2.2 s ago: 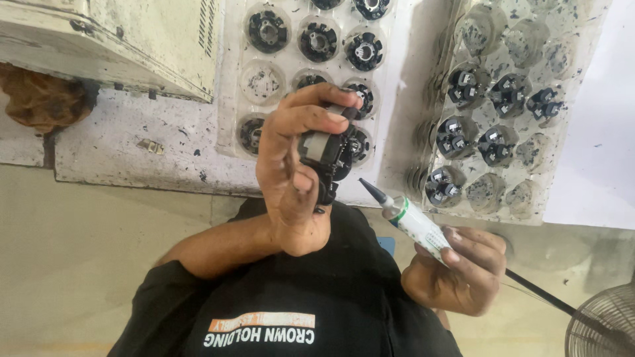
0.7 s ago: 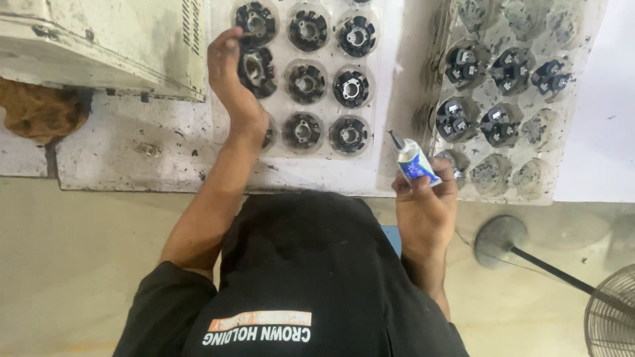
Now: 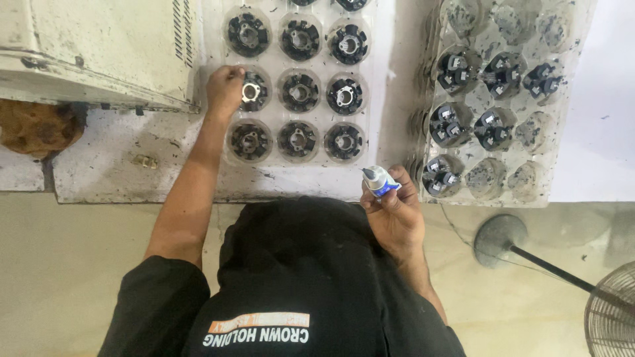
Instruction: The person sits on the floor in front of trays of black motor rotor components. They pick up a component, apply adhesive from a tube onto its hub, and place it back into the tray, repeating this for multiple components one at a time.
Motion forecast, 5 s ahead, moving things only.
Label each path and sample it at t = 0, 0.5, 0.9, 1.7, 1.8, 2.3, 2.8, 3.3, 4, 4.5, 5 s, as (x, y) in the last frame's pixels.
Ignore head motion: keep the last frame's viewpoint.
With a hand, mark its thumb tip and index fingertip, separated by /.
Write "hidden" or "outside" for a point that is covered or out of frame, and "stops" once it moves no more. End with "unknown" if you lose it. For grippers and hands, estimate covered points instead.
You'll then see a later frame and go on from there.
adhesive tube: (380, 182) (397, 166) (403, 178) (407, 212) (404, 211) (398, 215) (396, 216) (419, 217) (405, 209) (396, 207) (412, 203)
black motor rotor: (247, 35) (249, 35) (280, 87) hidden hidden (263, 204) (264, 189) (258, 172) (283, 151) (298, 148) (249, 65)
left hand: (246, 62)/(246, 62) (257, 57)/(241, 40) (270, 129)/(246, 59) (304, 183)/(340, 134) (305, 186)/(341, 137) (313, 180)/(345, 140) (310, 168)/(342, 134) (265, 144)/(298, 108) (275, 126)/(314, 106) (279, 116)/(329, 102) (210, 53)/(240, 39)
right hand: (392, 195)/(390, 175) (411, 185)/(404, 167) (406, 193)/(424, 181) (413, 215)/(443, 233) (411, 215)/(438, 233) (422, 221)/(431, 242) (417, 225)/(430, 244) (422, 226)/(448, 246) (415, 217)/(436, 238) (413, 214)/(430, 234) (413, 210)/(443, 224)

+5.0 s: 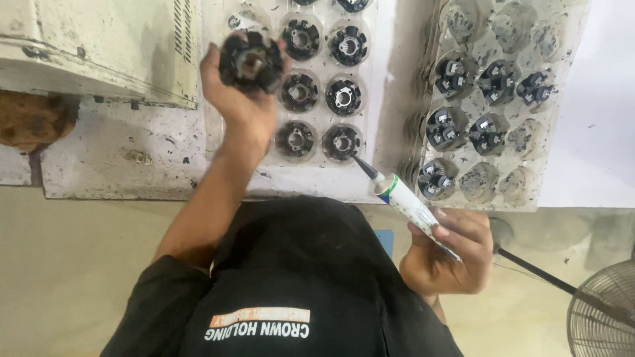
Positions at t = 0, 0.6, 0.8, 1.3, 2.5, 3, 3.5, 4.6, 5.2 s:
adhesive tube: (410, 206) (416, 197) (434, 187) (425, 173) (393, 234) (394, 236) (395, 238) (399, 230) (432, 215)
black motor rotor: (251, 63) (257, 30) (250, 37) stops
black motor rotor: (299, 92) (299, 92) (299, 92) (309, 112) (328, 217) (331, 208) (327, 210) (325, 188) (289, 83)
left hand: (210, 49)/(241, 36) (261, 19)/(269, 4) (292, 101)/(288, 96) (319, 128)/(313, 107) (335, 213)/(356, 167) (329, 195)/(351, 164) (307, 180)/(336, 154) (291, 152)/(330, 137) (266, 54)/(276, 50)
right hand: (410, 213)/(440, 227) (424, 208)/(451, 215) (443, 204)/(462, 199) (434, 196)/(444, 178) (421, 242)/(426, 260) (420, 246)/(428, 264) (420, 244)/(427, 265) (410, 236)/(428, 256) (433, 221)/(466, 239)

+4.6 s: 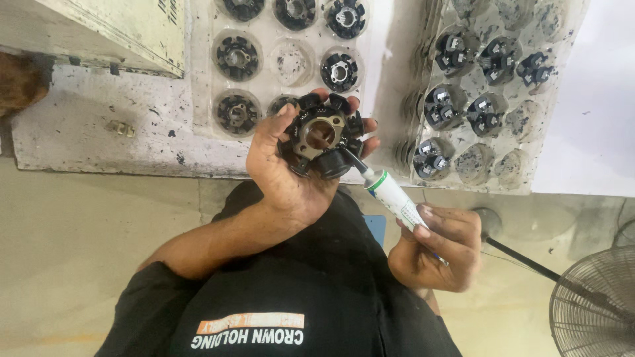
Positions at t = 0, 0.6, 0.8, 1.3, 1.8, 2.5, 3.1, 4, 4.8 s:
adhesive tube: (396, 201) (430, 188) (425, 188) (457, 162) (415, 161) (387, 216) (382, 238) (396, 233) (379, 221)
black motor rotor: (320, 134) (282, 50) (295, 65) (289, 63) stops
black motor rotor: (283, 109) (283, 109) (283, 109) (283, 109) (299, 152) (306, 174) (314, 194) (300, 181) (301, 161)
left hand: (284, 110)/(326, 97) (258, 19)/(269, 17) (293, 37)/(295, 31) (274, 139)/(272, 128) (295, 171)/(292, 133) (275, 198)/(314, 152) (294, 214)/(325, 177) (251, 174)/(288, 143) (255, 137)/(301, 124)
right hand: (407, 208)/(425, 228) (431, 194)/(464, 212) (428, 197)/(460, 213) (470, 177)/(475, 165) (421, 180)/(439, 165) (404, 217)/(424, 237) (405, 249)/(412, 262) (403, 244)/(426, 261) (395, 227)/(413, 245)

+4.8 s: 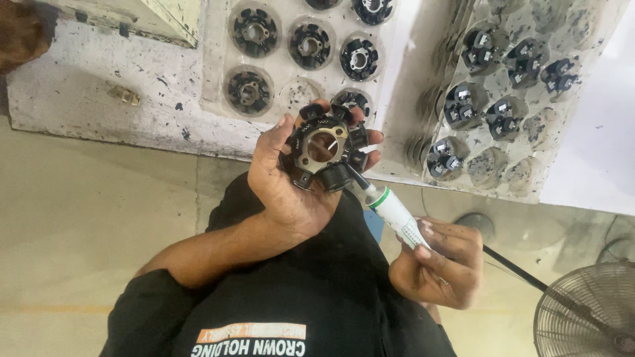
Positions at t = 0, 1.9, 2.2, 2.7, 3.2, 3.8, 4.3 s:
adhesive tube: (396, 217) (501, 158) (503, 150) (509, 187) stops
black motor rotor: (323, 147) (304, 101) stops
black motor rotor: hidden outside (430, 69) (599, 157) (626, 170) (595, 161) (576, 155)
left hand: (279, 116)/(328, 107) outside (397, 88)/(380, 42) (505, 143)/(513, 111) (536, 166)/(542, 129) (524, 151)/(532, 124) (510, 139)/(520, 117)
right hand: (411, 225)/(430, 245) (515, 169)/(523, 159) (516, 167)/(526, 151) (519, 191)/(553, 202) (519, 193)/(551, 209) (526, 203)/(545, 210) (524, 203)/(543, 211)

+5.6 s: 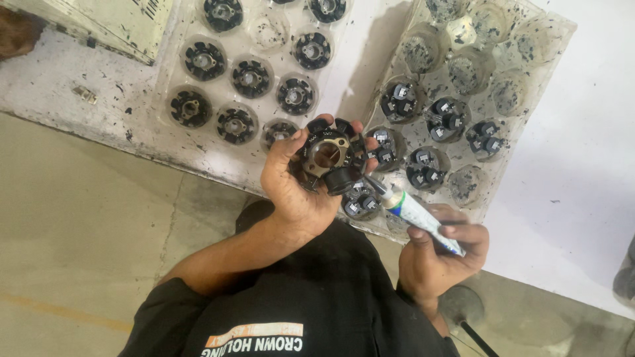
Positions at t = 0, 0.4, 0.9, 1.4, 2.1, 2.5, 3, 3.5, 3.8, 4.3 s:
adhesive tube: (417, 215) (400, 221) (393, 220) (393, 213) (402, 214) (405, 208) (407, 211) (417, 207) (406, 212) (398, 238)
black motor rotor: (327, 155) (327, 155) (328, 158) (329, 154) (271, 31) stops
black motor rotor: (281, 135) (281, 135) (281, 135) (281, 135) (281, 135) (281, 135) (282, 140) (300, 154) (297, 137) (329, 187)
left hand: (295, 133)/(328, 120) (296, 134)/(328, 123) (298, 137)/(330, 130) (293, 128)/(330, 125) (267, 11)/outside (278, 60)/(284, 39) (286, 162)/(277, 146) (303, 160)/(298, 151) (274, 151)/(300, 90) (317, 182)/(348, 149)
right hand: (415, 225)/(448, 230) (401, 224)/(429, 248) (403, 224)/(419, 246) (399, 223)/(422, 240) (401, 223)/(426, 230) (402, 218)/(429, 225) (403, 219)/(432, 226) (418, 222)/(445, 216) (407, 225)/(436, 225) (403, 244)/(431, 264)

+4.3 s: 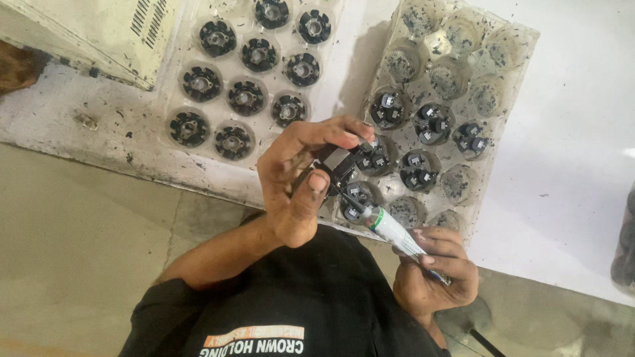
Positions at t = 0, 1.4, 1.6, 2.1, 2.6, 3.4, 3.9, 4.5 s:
adhesive tube: (397, 235) (397, 236) (408, 233) (406, 234) (401, 232) (417, 228) (411, 224) (349, 211)
black motor rotor: (332, 167) (348, 169) (339, 164) (342, 171) (342, 173) (277, 157) (283, 161) hidden
black motor rotor: (289, 110) (289, 110) (289, 110) (289, 110) (289, 110) (289, 110) (292, 113) (29, 29)
left hand: (319, 176)/(344, 146) (330, 165)/(350, 147) (300, 148)/(334, 133) (308, 150)/(344, 140) (306, 147)/(345, 145) (277, 148)/(282, 137) (311, 120)/(295, 112) (212, 134)/(236, 71)
right hand: (403, 241)/(431, 258) (420, 257)/(429, 260) (424, 249)/(438, 260) (424, 249)/(437, 263) (419, 245)/(436, 259) (416, 233)/(445, 248) (412, 233)/(438, 246) (345, 226)/(376, 224)

